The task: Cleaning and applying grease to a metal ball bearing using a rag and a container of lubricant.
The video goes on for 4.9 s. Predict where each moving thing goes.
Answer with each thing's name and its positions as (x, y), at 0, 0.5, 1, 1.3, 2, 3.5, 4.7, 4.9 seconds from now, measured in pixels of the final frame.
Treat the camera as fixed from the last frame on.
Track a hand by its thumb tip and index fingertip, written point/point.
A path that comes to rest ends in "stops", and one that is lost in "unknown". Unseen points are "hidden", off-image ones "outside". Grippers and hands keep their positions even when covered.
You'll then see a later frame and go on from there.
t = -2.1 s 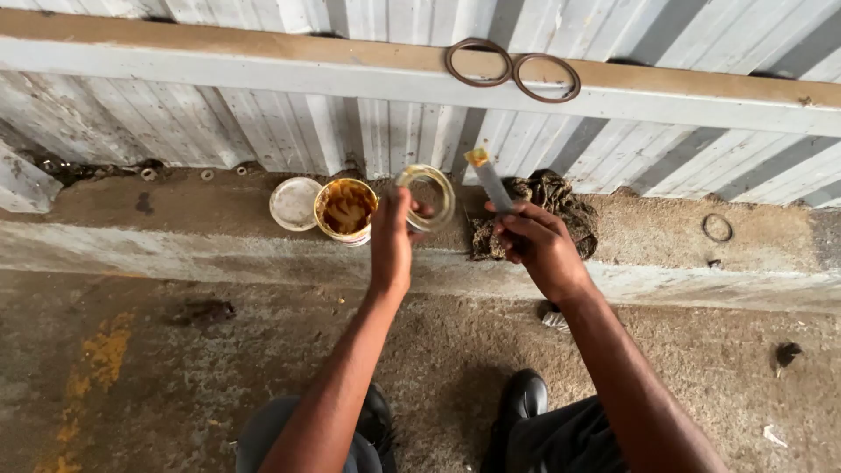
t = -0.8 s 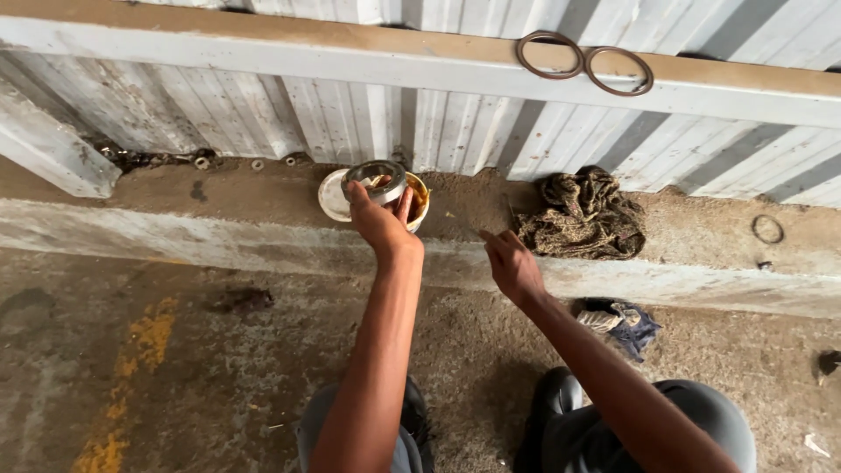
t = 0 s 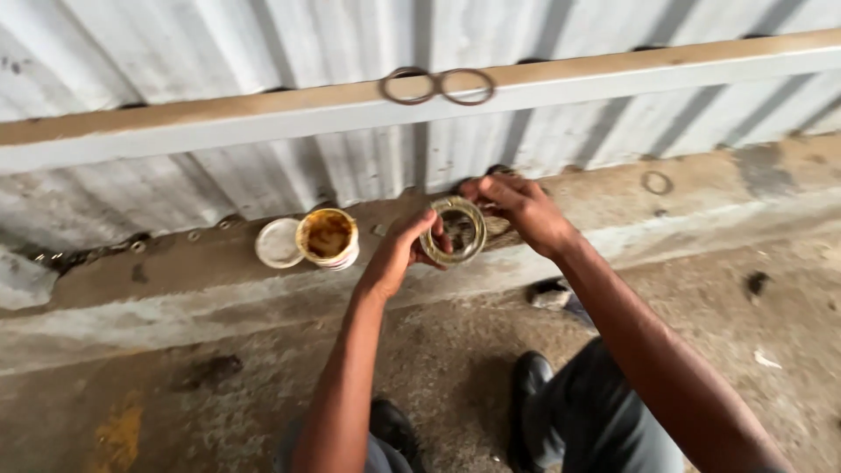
metal ball bearing: (453, 230) (516, 282) (470, 219) (456, 206) (459, 225) (457, 219) (445, 209) (458, 209)
left hand: (427, 210)/(439, 231) (521, 254)/(510, 274) (455, 184)/(456, 212) (428, 179)/(442, 202) (436, 183)/(451, 206) (427, 190)/(448, 204) (414, 184)/(427, 198) (432, 184)/(452, 211)
right hand: (485, 183)/(468, 189) (539, 256)/(526, 244) (490, 190)/(481, 192) (477, 184)/(467, 191) (472, 213)/(470, 206) (480, 199)/(471, 204) (476, 204)/(464, 210) (489, 200)/(479, 205)

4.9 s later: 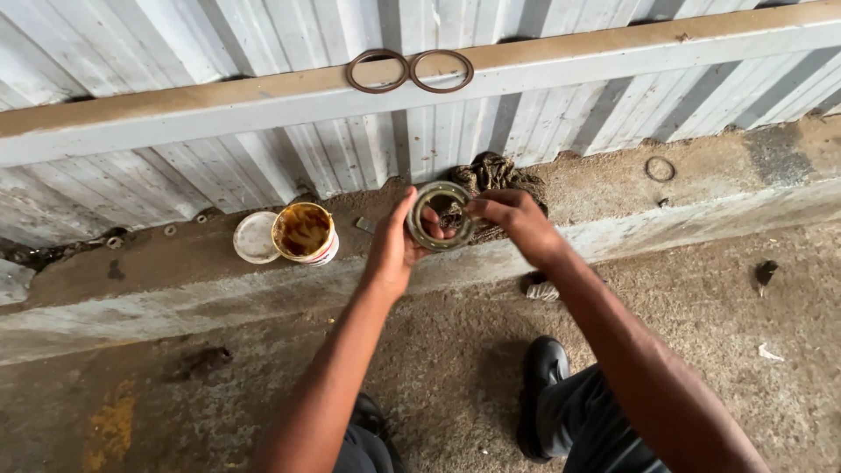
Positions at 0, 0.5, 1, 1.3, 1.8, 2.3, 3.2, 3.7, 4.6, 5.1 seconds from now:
metal ball bearing: (442, 217) (445, 238) (423, 211) (446, 213) (442, 225) (413, 205) (288, 220) (283, 221) (284, 220) (287, 208)
left hand: (409, 191)/(434, 220) (436, 196)/(437, 227) (383, 184)/(400, 204) (411, 189)/(439, 217) (418, 194)/(433, 217) (379, 182)/(404, 202) (247, 227)/(274, 225) (240, 225)/(270, 225) (242, 225)/(271, 222) (243, 219)/(274, 217)
right hand: (476, 206)/(467, 208) (467, 216)/(464, 213) (457, 212)/(446, 214) (481, 201)/(473, 202) (473, 208)/(467, 210) (467, 217)/(454, 236) (379, 217)/(364, 211) (367, 234)/(340, 186) (357, 210)/(344, 193) (357, 201)/(344, 171)

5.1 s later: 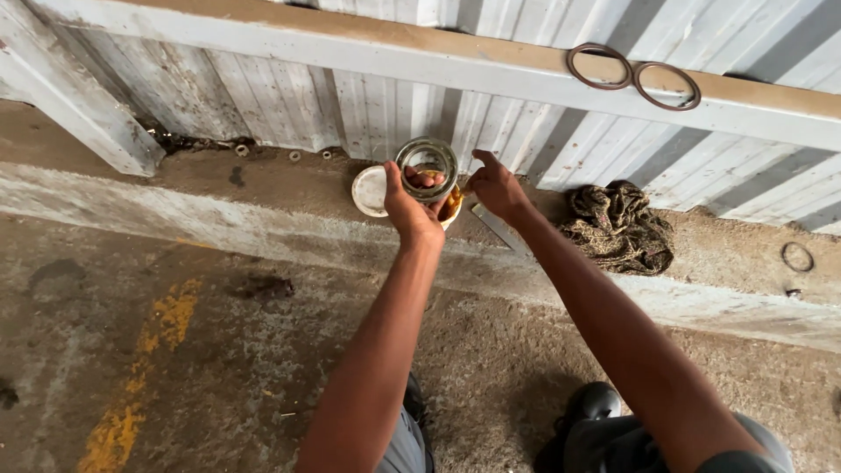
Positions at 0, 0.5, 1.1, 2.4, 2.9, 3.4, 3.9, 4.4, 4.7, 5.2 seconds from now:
right hand: (475, 185)/(472, 152) (476, 189)/(454, 152) (477, 198)/(454, 158) (466, 208)/(493, 172) (494, 209)/(497, 183) (474, 265)/(470, 248) (483, 272)/(479, 253) (465, 231)/(451, 222) (462, 249)/(452, 217) (446, 251)/(455, 210)

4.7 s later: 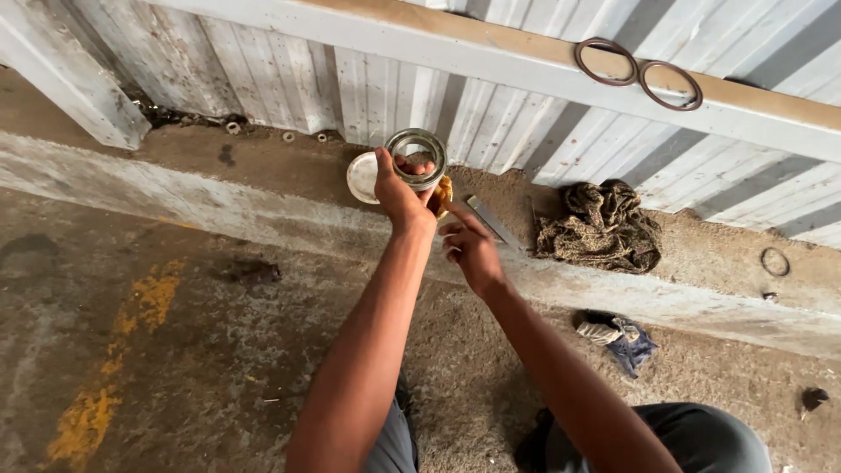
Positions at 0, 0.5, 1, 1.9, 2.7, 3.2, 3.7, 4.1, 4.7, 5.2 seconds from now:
metal ball bearing: (415, 158) (414, 160) (415, 162) (417, 165) (421, 165) (525, 190) (589, 243) (596, 220) (601, 247) (613, 238)
left hand: (374, 150)/(400, 161) (373, 151)/(399, 160) (375, 153)/(400, 163) (378, 155)/(403, 167) (381, 156)/(406, 167) (505, 155)/(514, 181) (600, 206)/(582, 236) (571, 179)/(579, 194) (595, 243)/(594, 208) (626, 211)/(621, 200)
right hand: (455, 240)/(447, 206) (439, 241)/(451, 200) (442, 224)/(442, 211) (464, 195)/(463, 188) (464, 227)/(451, 204) (580, 200)/(568, 191) (617, 239)/(610, 231) (627, 235)/(600, 236) (608, 265)/(624, 243) (610, 268)/(642, 249)

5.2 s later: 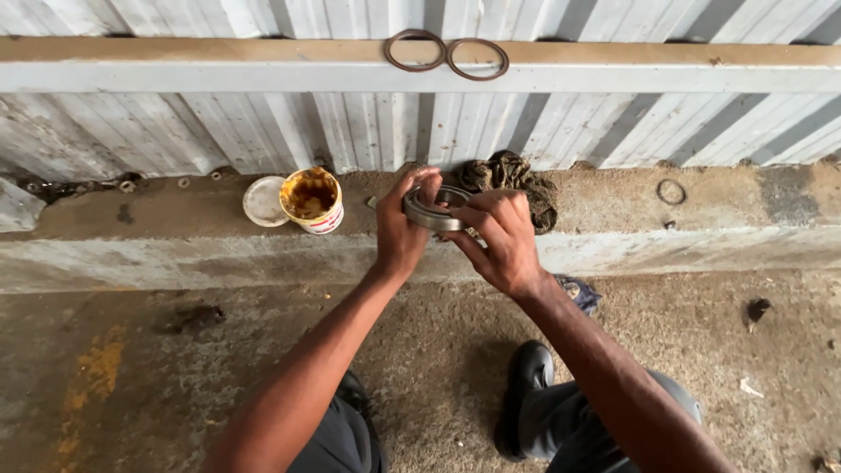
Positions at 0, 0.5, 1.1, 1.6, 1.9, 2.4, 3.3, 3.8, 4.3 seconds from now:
metal ball bearing: (438, 208) (429, 218) (451, 197) (454, 216) (437, 199) (439, 198) (472, 243) (442, 193) (441, 215)
left hand: (437, 182)/(441, 172) (436, 183)/(454, 188) (426, 184)/(448, 203) (429, 196)/(435, 221) (406, 184)/(420, 206) (412, 186)/(426, 204) (458, 234)/(458, 242) (407, 183)/(427, 196) (431, 213)/(427, 201)
right hand: (446, 234)/(457, 211) (461, 228)/(467, 213) (474, 214)/(478, 209) (526, 205)/(496, 189) (501, 209)/(464, 187) (496, 224)/(476, 196) (482, 217)/(474, 213) (471, 208)/(465, 215) (455, 231)/(459, 217)

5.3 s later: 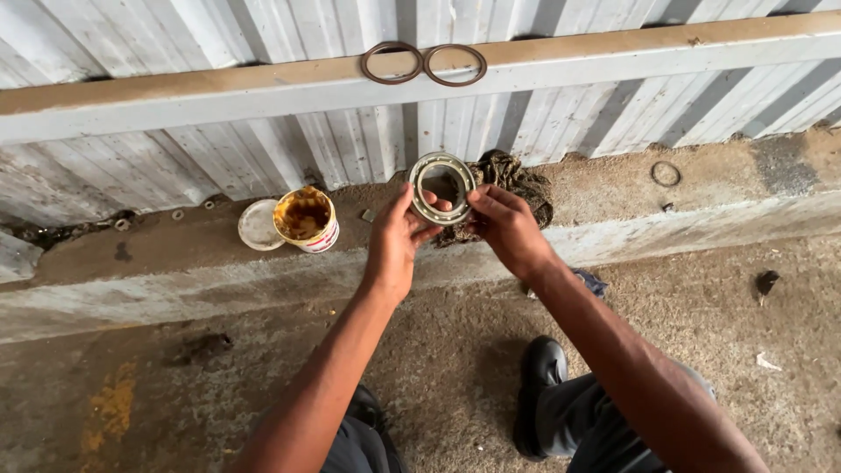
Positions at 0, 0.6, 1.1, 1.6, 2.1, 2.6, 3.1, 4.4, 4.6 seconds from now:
metal ball bearing: (442, 188) (427, 203) (458, 226) (500, 221) (486, 193) (487, 209) (471, 220) (433, 253) (442, 247)
blue and white rag: (587, 282) (587, 282) (587, 282) (571, 232) (549, 223) (496, 304) (403, 250) (427, 271) (420, 267)
left hand: (407, 190)/(429, 199) (412, 190)/(430, 190) (445, 210)/(460, 215) (490, 208)/(506, 219) (480, 185)/(482, 191) (389, 168)/(410, 166) (379, 225)/(385, 217) (434, 244)/(427, 241) (399, 232)/(415, 244)
right hand: (476, 196)/(469, 202) (484, 206)/(472, 208) (540, 284)/(539, 287) (529, 311)/(536, 309) (521, 181)/(497, 183) (537, 184)/(487, 178) (522, 177)/(464, 183) (449, 213)/(432, 246) (478, 203)/(445, 234)

